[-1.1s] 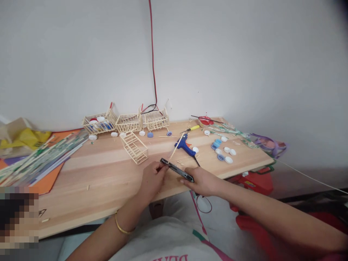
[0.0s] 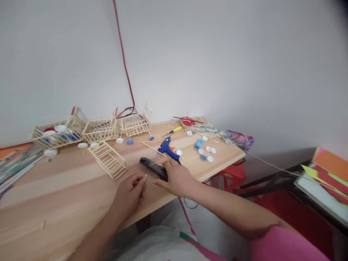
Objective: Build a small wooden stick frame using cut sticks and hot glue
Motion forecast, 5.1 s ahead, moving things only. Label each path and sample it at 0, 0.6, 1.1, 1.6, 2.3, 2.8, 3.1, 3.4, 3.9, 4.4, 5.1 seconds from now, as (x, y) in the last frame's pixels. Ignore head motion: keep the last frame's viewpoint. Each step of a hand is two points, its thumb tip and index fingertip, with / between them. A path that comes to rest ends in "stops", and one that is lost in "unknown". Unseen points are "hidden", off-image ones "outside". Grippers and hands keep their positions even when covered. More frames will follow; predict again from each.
black cutting pliers: (153, 167) (146, 176) stops
short cut stick piece: (145, 177) (142, 181) (145, 184) (145, 190) (144, 191) stops
handful of blue and white bottle caps: (204, 149) (204, 149) (198, 144) (192, 139) (89, 105) (93, 120) (99, 134) stops
handful of red, blue and white bottle caps: hidden hidden hidden hidden hidden hidden hidden hidden (193, 146) (186, 143) (177, 119)
left hand: (148, 178)/(147, 186) (147, 182)/(143, 187) (147, 186)/(144, 191) (145, 192)/(143, 196) (144, 194)/(142, 196) (144, 194)/(142, 196) (144, 193)/(142, 196) (144, 194)/(143, 197) stops
right hand: (154, 181)/(164, 168) (154, 187)/(156, 159) (189, 149)/(193, 141) (189, 143)/(188, 140) (92, 112)/(85, 107) (95, 127)/(92, 120) (85, 125)/(78, 104) (141, 142)/(148, 102) (192, 152)/(205, 137) (180, 142)/(184, 140) (171, 119)/(172, 115)

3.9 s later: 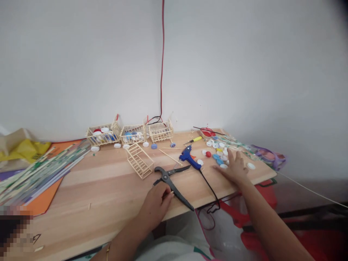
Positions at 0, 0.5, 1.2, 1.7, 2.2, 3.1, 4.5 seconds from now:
handful of red, blue and white bottle caps: (214, 156) (207, 152) (202, 127) (129, 106) (127, 123) (134, 134) (134, 134)
white bottle cap: hidden hidden hidden (130, 137) (130, 137) (63, 188) hidden
right hand: (214, 162)/(227, 148) (201, 150)/(204, 148) (197, 127)/(197, 123) (125, 109)/(126, 107) (123, 129)/(127, 126) (72, 194)/(73, 196) unknown

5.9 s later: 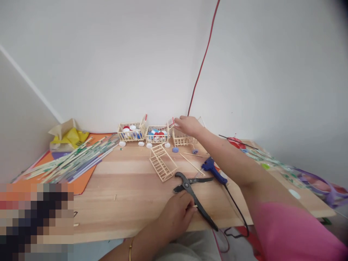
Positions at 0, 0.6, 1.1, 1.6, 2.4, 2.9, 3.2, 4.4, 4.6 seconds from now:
short cut stick piece: (195, 206) (195, 206) (196, 208) (195, 206) (195, 205) (195, 203) (188, 196) hidden hidden
handful of white bottle caps: (179, 126) (183, 138) stops
handful of mixed bottle caps: hidden hidden (233, 163) (228, 159) (205, 124) (180, 131) (181, 136) stops
light blue bottle cap: hidden hidden hidden hidden hidden hidden hidden (243, 172) (246, 163)
red bottle cap: hidden hidden hidden hidden hidden hidden hidden (235, 165) (228, 162)
left hand: (193, 210)/(192, 211) (192, 211)/(192, 211) (193, 209)/(192, 212) (194, 208)/(193, 212) (193, 209)/(193, 211) (194, 207)/(194, 210) (183, 199)/(192, 194) (163, 152)/(165, 151) (163, 152)/(165, 151)
right hand: (175, 125)/(177, 122) (177, 123)/(183, 122) (240, 153)/(237, 149) (218, 158)/(222, 152) (202, 129)/(204, 121) (180, 126)/(180, 126) (180, 125)/(180, 126) (236, 169)/(235, 168) (238, 161)/(237, 162)

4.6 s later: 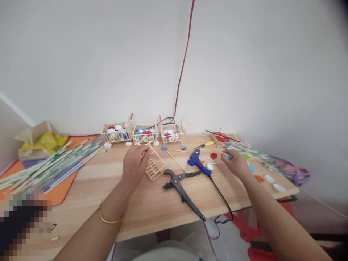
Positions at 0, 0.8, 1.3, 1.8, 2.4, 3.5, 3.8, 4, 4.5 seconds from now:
light blue bottle cap: (229, 156) (168, 134) hidden hidden hidden hidden hidden hidden hidden
red bottle cap: (214, 155) (214, 155) (214, 155) (212, 153) (214, 163) (214, 154) (181, 124) (174, 130) (176, 132)
white bottle cap: (210, 167) (210, 167) (210, 167) (210, 167) (210, 164) (215, 157) (179, 125) (172, 129) hidden
right hand: (222, 155)/(222, 155) (165, 116)/(169, 120) (179, 123)/(182, 126) (213, 155)/(208, 151) (212, 166)/(207, 163) (217, 156)/(213, 156) (183, 124)/(178, 124) (178, 128)/(175, 129) (219, 121)/(216, 120)

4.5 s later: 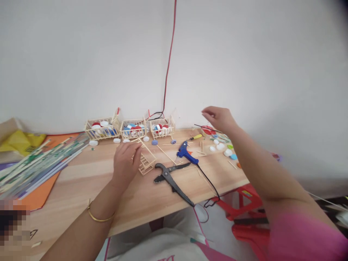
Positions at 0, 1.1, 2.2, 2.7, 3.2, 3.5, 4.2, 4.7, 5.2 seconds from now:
handful of white bottle caps: (220, 147) (209, 145) (197, 121) (128, 116) (131, 127) stops
handful of green, blue and white bottle caps: (233, 156) (233, 156) (233, 156) (233, 156) (233, 156) (233, 156) (233, 156) (235, 150) (221, 146)
left hand: (141, 149)/(143, 146) (141, 149)/(143, 146) (141, 149)/(143, 146) (137, 148)/(139, 146) (137, 149)/(139, 146) (138, 149)/(141, 146) (136, 145)/(137, 143) stops
right hand: (205, 114)/(202, 114) (204, 146)/(205, 141) (192, 119)/(192, 124) (128, 120)/(129, 118) (119, 118)/(131, 118) (115, 106)/(130, 106) (238, 137)/(241, 138) (228, 149)/(241, 149) (217, 145)/(219, 144)

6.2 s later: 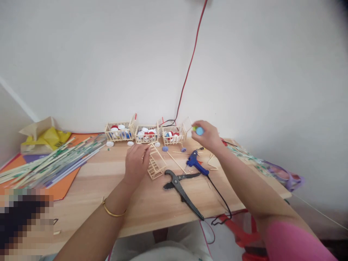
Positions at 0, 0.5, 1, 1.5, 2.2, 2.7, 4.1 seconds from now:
handful of green, blue and white bottle caps: (198, 130) (111, 118) (118, 127) stops
white bottle cap: hidden hidden hidden hidden (227, 148) (227, 149) (140, 153)
left hand: (150, 150)/(151, 148) (148, 150)/(150, 149) (148, 151)/(151, 149) (150, 151)/(153, 148) (150, 150)/(151, 147) (147, 149)/(149, 146) (130, 142)/(132, 138)
right hand: (194, 132)/(192, 127) (114, 122)/(109, 118) (114, 119)/(114, 111) (207, 140)/(206, 138) (227, 147)/(229, 146) (227, 150)/(230, 149) (193, 134)/(190, 134)

